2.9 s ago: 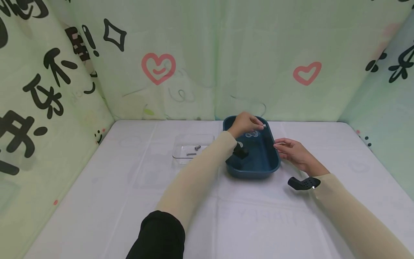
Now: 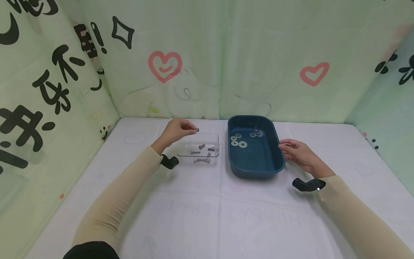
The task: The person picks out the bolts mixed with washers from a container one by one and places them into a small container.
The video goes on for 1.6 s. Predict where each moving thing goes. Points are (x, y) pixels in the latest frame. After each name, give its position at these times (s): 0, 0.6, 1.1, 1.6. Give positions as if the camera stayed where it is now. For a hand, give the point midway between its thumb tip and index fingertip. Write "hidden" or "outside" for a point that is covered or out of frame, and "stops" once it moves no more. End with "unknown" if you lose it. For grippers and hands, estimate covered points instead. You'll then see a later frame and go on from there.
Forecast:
small silver bolt: (197, 129) (190, 133) (184, 139) (194, 149)
left hand: (202, 131) (195, 134) stops

